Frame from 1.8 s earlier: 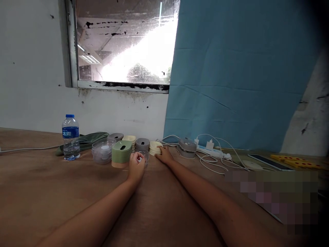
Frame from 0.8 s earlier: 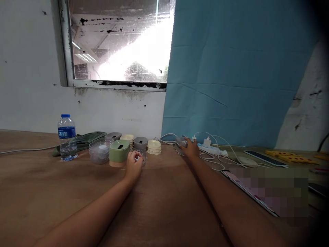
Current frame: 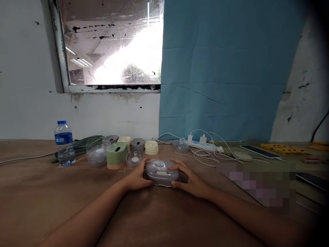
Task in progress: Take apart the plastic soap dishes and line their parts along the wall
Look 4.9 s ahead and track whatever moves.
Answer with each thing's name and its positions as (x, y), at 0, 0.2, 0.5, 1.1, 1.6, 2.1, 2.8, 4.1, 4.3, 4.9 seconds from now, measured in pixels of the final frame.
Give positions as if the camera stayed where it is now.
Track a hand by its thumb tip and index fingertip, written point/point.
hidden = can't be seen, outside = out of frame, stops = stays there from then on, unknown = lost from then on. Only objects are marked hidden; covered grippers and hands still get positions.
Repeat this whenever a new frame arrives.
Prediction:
clear soap dish lid with round sticker: (161, 168) (162, 169) (162, 169) (163, 165) (177, 146) (180, 150) (172, 162) (136, 156) stops
left hand: (153, 184)/(151, 159) (154, 184)/(151, 159) (154, 184)/(151, 160) (156, 183)/(151, 159) (146, 164)/(144, 162) (147, 166)/(146, 163) (150, 167)/(154, 156) (137, 159)/(141, 156) stops
right hand: (173, 183)/(169, 170) (173, 183)/(169, 170) (173, 182)/(170, 170) (175, 174)/(171, 163) (188, 153)/(183, 149) (183, 159)/(185, 154) (183, 161)/(185, 161) (178, 167)/(176, 166) (175, 188)/(168, 171) (174, 189)/(168, 171)

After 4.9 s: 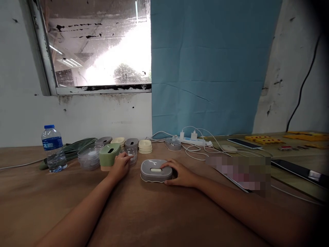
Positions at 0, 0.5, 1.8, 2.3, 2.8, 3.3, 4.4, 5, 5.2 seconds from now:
grey slotted soap dish insert: (156, 171) (158, 167) (166, 148) (158, 139) (137, 133) (133, 139) stops
cream scalloped soap dish base: (156, 181) (158, 176) (166, 153) (161, 151) (171, 147) (177, 159) (144, 140) stops
left hand: (129, 160)/(134, 157) (143, 175)/(147, 163) (161, 138)/(160, 143) (155, 130)/(153, 135) (142, 131)/(139, 132) (137, 141)/(135, 140) (136, 170)/(140, 170) stops
right hand: (167, 185)/(161, 169) (168, 175)/(166, 162) (178, 149)/(169, 154) (171, 146)/(164, 151) (178, 142)/(179, 146) (186, 172)/(185, 166) (146, 145)/(145, 143) unknown

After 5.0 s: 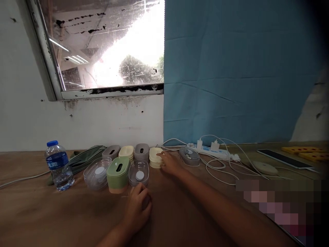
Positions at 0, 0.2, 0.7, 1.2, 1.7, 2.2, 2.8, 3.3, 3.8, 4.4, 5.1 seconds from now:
clear soap dish lid with round sticker: (190, 154) (190, 154) (187, 167) (185, 203) (187, 181) (191, 213) (139, 171) stops
grey slotted soap dish insert: (190, 157) (190, 157) (187, 170) (186, 213) (185, 220) (185, 220) (185, 220) (183, 217) (185, 221) (181, 205) (190, 178)
cream scalloped soap dish base: hidden hidden hidden (191, 240) (188, 246) (188, 246) (188, 246) (183, 239) (185, 242) (185, 236) (186, 230)
left hand: (147, 203)/(151, 202) (147, 202)/(151, 202) (148, 203)/(152, 204) (172, 227)/(166, 192) (166, 219)/(160, 187) (170, 232)/(186, 235) (138, 184)/(146, 176) (157, 205)/(160, 193) (174, 242)/(178, 223) (165, 214)/(169, 204) (163, 239)/(176, 232)

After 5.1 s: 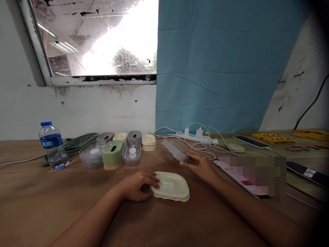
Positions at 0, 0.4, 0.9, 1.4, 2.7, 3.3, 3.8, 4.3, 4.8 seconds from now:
grey slotted soap dish insert: (175, 151) (182, 146) (174, 152) (175, 154) (150, 156) stops
cream scalloped soap dish base: (170, 186) (164, 173) (150, 134) (151, 137) (148, 137) stops
left hand: (152, 195)/(162, 189) (159, 184)/(160, 182) (156, 138)/(154, 139) (156, 142)/(154, 137) (132, 166)/(134, 165) (132, 168)/(134, 168) (132, 170)/(135, 170) (133, 172)/(136, 172) (132, 173)/(135, 172)
right hand: (181, 162)/(180, 154) (185, 154)/(185, 148) (178, 165)/(177, 156) (177, 165)/(176, 157) (153, 167)/(149, 160) (155, 166)/(149, 160) stops

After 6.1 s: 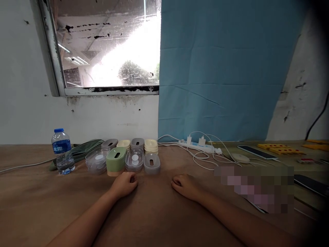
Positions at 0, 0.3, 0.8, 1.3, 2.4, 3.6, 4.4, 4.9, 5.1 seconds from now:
grey slotted soap dish insert: (152, 163) (152, 163) (152, 163) (152, 163) (152, 163) (152, 163) (158, 162) (161, 176) (161, 179)
cream scalloped soap dish base: (151, 144) (151, 144) (151, 144) (151, 144) (151, 144) (157, 186) (159, 188) (160, 193) (159, 195)
left hand: (135, 181)/(135, 184) (134, 181)/(134, 184) (135, 182)/(135, 185) (133, 180)/(133, 183) (133, 180)/(132, 183) (140, 179)/(140, 177) (143, 187)/(146, 178) (146, 196)/(144, 169) (145, 196)/(143, 170)
right hand: (173, 182)/(179, 189) (173, 181)/(179, 190) (165, 188)/(168, 193) (160, 190)/(167, 195) (157, 173)/(160, 175) (176, 192)/(170, 194) (158, 169)/(160, 165) (178, 192)/(167, 181) (179, 192)/(166, 181)

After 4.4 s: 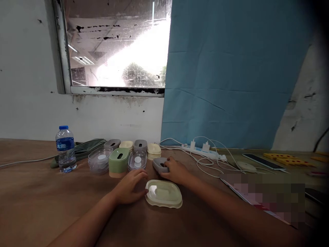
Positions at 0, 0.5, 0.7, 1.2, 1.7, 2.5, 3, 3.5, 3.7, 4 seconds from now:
clear soap dish lid with round sticker: (137, 160) (137, 160) (137, 160) (137, 160) (137, 160) (138, 160) (139, 156) (160, 169) (162, 175) (164, 175)
grey slotted soap dish insert: (161, 165) (166, 181) (165, 183) (163, 189) stops
cream scalloped soap dish base: (163, 193) (164, 199) (163, 200) (163, 203) stops
left hand: (147, 191)/(150, 182) (150, 201)/(148, 172) (149, 201)/(147, 173) (149, 208)/(149, 176) (149, 194)/(149, 178) (135, 169)/(139, 168) (139, 165)/(138, 164) (145, 169)/(144, 168) (146, 172)/(146, 171) (146, 171)/(147, 168)
right hand: (161, 173)/(163, 168) (183, 199)/(171, 186) (183, 198)/(170, 186) (183, 206)/(168, 189) (179, 210)/(168, 189) (179, 209)/(168, 189) (177, 209)/(168, 178) (177, 191)/(172, 172) (178, 192)/(169, 177) (179, 193)/(171, 181)

